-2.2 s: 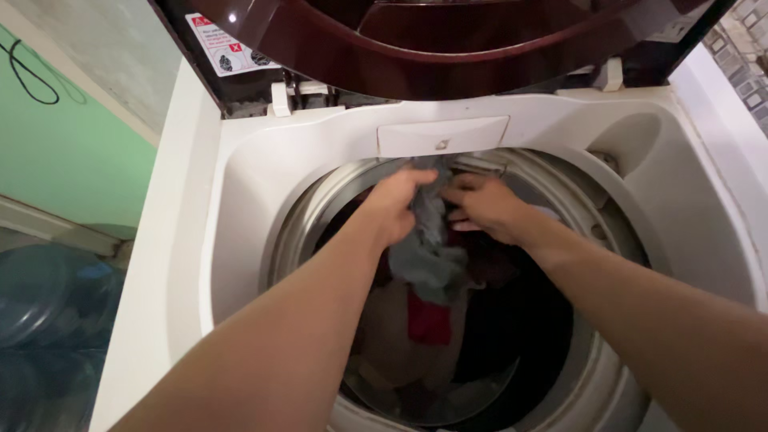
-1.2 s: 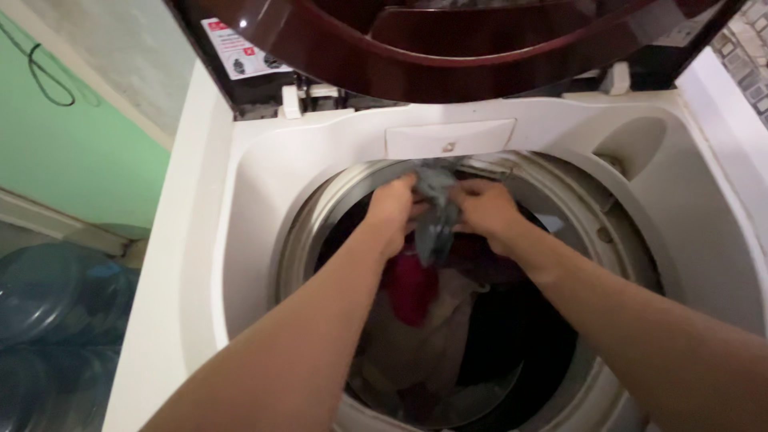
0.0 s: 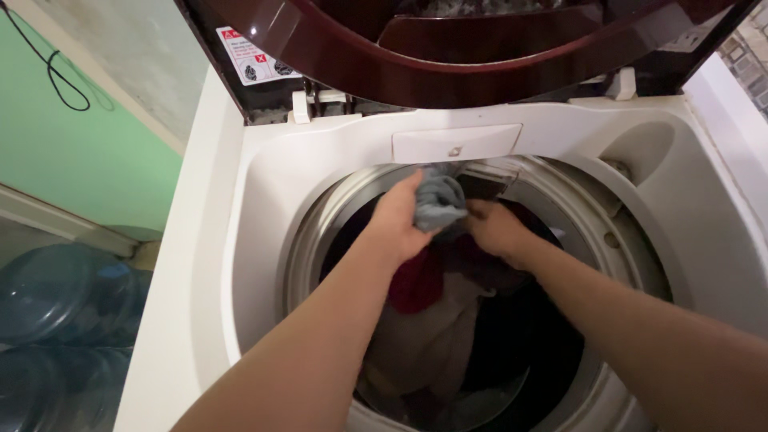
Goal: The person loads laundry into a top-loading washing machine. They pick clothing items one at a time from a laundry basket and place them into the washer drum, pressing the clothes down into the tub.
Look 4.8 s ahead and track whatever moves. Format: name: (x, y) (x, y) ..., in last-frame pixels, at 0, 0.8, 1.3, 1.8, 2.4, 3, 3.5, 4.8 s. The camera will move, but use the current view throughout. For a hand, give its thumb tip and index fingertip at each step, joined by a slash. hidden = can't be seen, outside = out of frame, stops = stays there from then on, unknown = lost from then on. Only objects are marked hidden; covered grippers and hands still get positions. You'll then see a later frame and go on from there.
grey shirt with red and black sleeves: (437, 214) (447, 222) (448, 234) (435, 234) (477, 237) (451, 231) (472, 225) (430, 232)
left hand: (415, 176)/(432, 181) (440, 200)/(444, 199) (436, 242)/(421, 235) (435, 181)/(452, 168) (417, 219)/(416, 215) (451, 159)/(465, 158) (411, 202)/(375, 212) (417, 169)/(418, 177)
right hand: (461, 220)/(458, 204) (479, 176)/(479, 174) (484, 181)/(486, 184) (452, 238)/(447, 222) (501, 207)/(514, 206) (482, 241)/(464, 233) (534, 172)/(519, 188) (458, 206)/(461, 206)

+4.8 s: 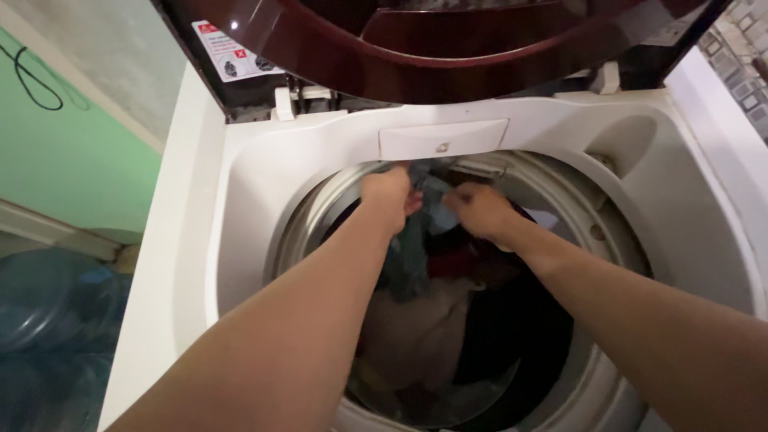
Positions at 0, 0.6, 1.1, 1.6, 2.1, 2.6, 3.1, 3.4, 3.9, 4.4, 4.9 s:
grey shirt with red and black sleeves: (420, 228) (423, 216) (424, 211) (447, 226) (465, 213) (473, 223) (499, 194) (460, 223) (442, 244) (442, 240) (438, 231)
left hand: (405, 166)/(406, 173) (417, 198)/(426, 195) (427, 200)/(433, 198) (430, 201)/(382, 169) (435, 199)/(422, 181) (456, 231)/(426, 192) (479, 252)/(475, 231) (398, 185)/(397, 196) (423, 186)/(425, 171) (422, 175)/(415, 180) (416, 171)/(421, 178)
right hand: (447, 201)/(450, 201) (458, 197)/(444, 176) (451, 200)/(437, 183) (468, 165)/(447, 178) (469, 165)/(451, 151) (496, 162)/(477, 178) (526, 107)/(494, 124) (521, 171)/(531, 176) (430, 208)/(432, 188) (446, 165)/(443, 169) (448, 157)/(424, 168)

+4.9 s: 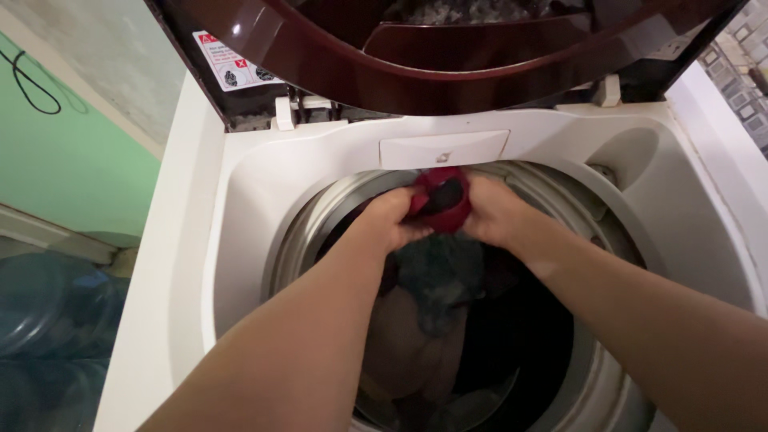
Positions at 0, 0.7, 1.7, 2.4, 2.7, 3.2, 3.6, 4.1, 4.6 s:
grey shirt with red and black sleeves: (440, 240) (445, 242) (440, 223) (444, 225) (462, 261) (499, 230) (495, 254) (476, 252) (488, 220)
left hand: (420, 178)/(425, 186) (434, 292)/(448, 289) (441, 191)/(427, 190) (417, 206)/(404, 187) (463, 256)/(469, 230) (478, 257)/(448, 181) (520, 281)/(490, 187) (488, 279)/(474, 197) (372, 188)/(460, 223)
right hand: (452, 166)/(428, 176) (457, 211)/(448, 214) (458, 187)/(450, 181) (490, 211)/(474, 198) (465, 205)/(450, 215) (522, 144)/(477, 163) (461, 210)/(458, 172) (449, 195)/(443, 180) (574, 188)/(518, 144)

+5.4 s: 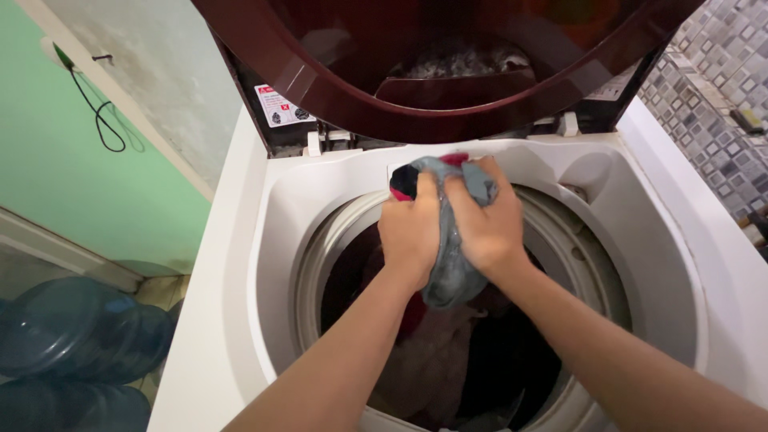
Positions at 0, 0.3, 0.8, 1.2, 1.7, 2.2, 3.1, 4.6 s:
grey shirt with red and black sleeves: (446, 228) (450, 245) (434, 233) (436, 267) (437, 257) (432, 255) (441, 237) (479, 226)
left hand: (427, 176)/(434, 212) (434, 198)/(427, 212) (460, 202)/(443, 211) (417, 246)/(413, 249) (436, 240)/(398, 204) (408, 206)/(421, 219) (439, 287)/(419, 247) (513, 257)/(457, 173)
right hand: (454, 180)/(459, 173) (463, 218)/(461, 202) (449, 253)/(446, 231) (456, 210)/(452, 215) (457, 195)/(447, 200) (458, 230)/(450, 217) (450, 190)/(434, 196) (474, 162)/(450, 173)

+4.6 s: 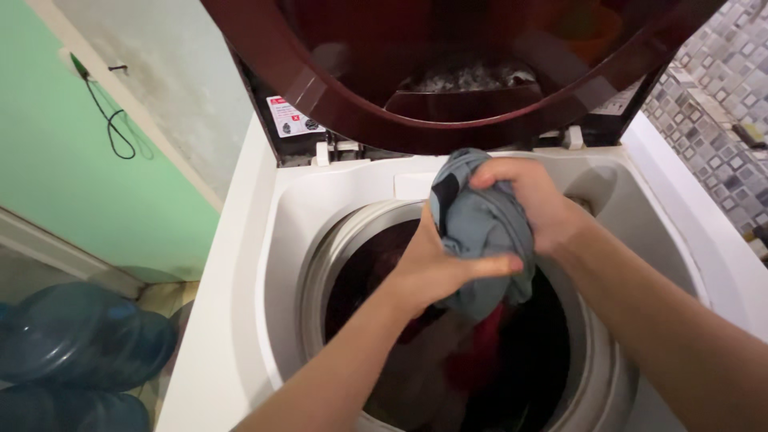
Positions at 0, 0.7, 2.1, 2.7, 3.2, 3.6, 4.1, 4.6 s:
grey shirt with red and black sleeves: (480, 234) (479, 275) (431, 234) (443, 183) (450, 166) (442, 213) (415, 273) (488, 249)
left hand: (513, 263)/(459, 182) (478, 242)/(491, 252) (457, 254)/(449, 223) (467, 194)/(431, 160) (481, 330)/(480, 280) (437, 283)/(443, 270) (450, 255)/(458, 239) (460, 237)/(421, 163)
right hand: (476, 172)/(453, 182) (489, 169)/(482, 198) (454, 251)/(438, 224) (425, 260)/(432, 244) (445, 251)/(443, 208) (458, 281)/(455, 238) (448, 287)/(447, 203) (473, 209)/(469, 205)

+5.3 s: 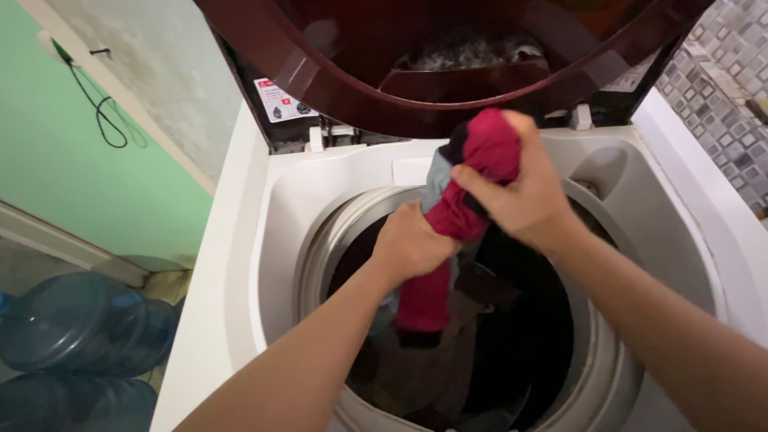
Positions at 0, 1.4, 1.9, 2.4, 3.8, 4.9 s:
grey shirt with red and black sleeves: (456, 216) (435, 298) (435, 298) hidden hidden hidden
left hand: (457, 242)/(432, 232) (383, 285)/(383, 277) (435, 308)/(438, 294) outside outside unknown
right hand: (461, 165)/(484, 126) (469, 283)/(459, 251) (517, 289)/(517, 258) outside outside unknown

